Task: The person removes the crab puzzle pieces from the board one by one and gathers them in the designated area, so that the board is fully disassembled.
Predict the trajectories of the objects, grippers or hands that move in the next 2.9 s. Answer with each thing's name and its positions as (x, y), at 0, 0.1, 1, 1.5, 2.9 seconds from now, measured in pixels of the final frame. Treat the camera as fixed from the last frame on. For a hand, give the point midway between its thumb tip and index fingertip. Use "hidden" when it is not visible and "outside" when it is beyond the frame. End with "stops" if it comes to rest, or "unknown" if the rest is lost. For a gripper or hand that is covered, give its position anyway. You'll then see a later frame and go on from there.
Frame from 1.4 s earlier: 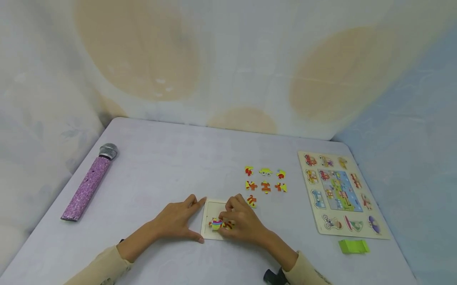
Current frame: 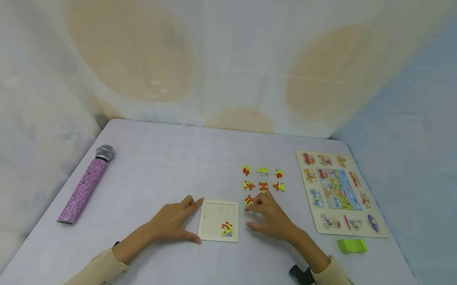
yellow-green and red corner puzzle piece: (227, 230) (227, 230) (227, 229) (247, 219) (282, 206)
left hand: (203, 220) (203, 220) (204, 220) (204, 220) (198, 189)
right hand: (246, 217) (239, 223) (229, 229) (249, 219) (272, 179)

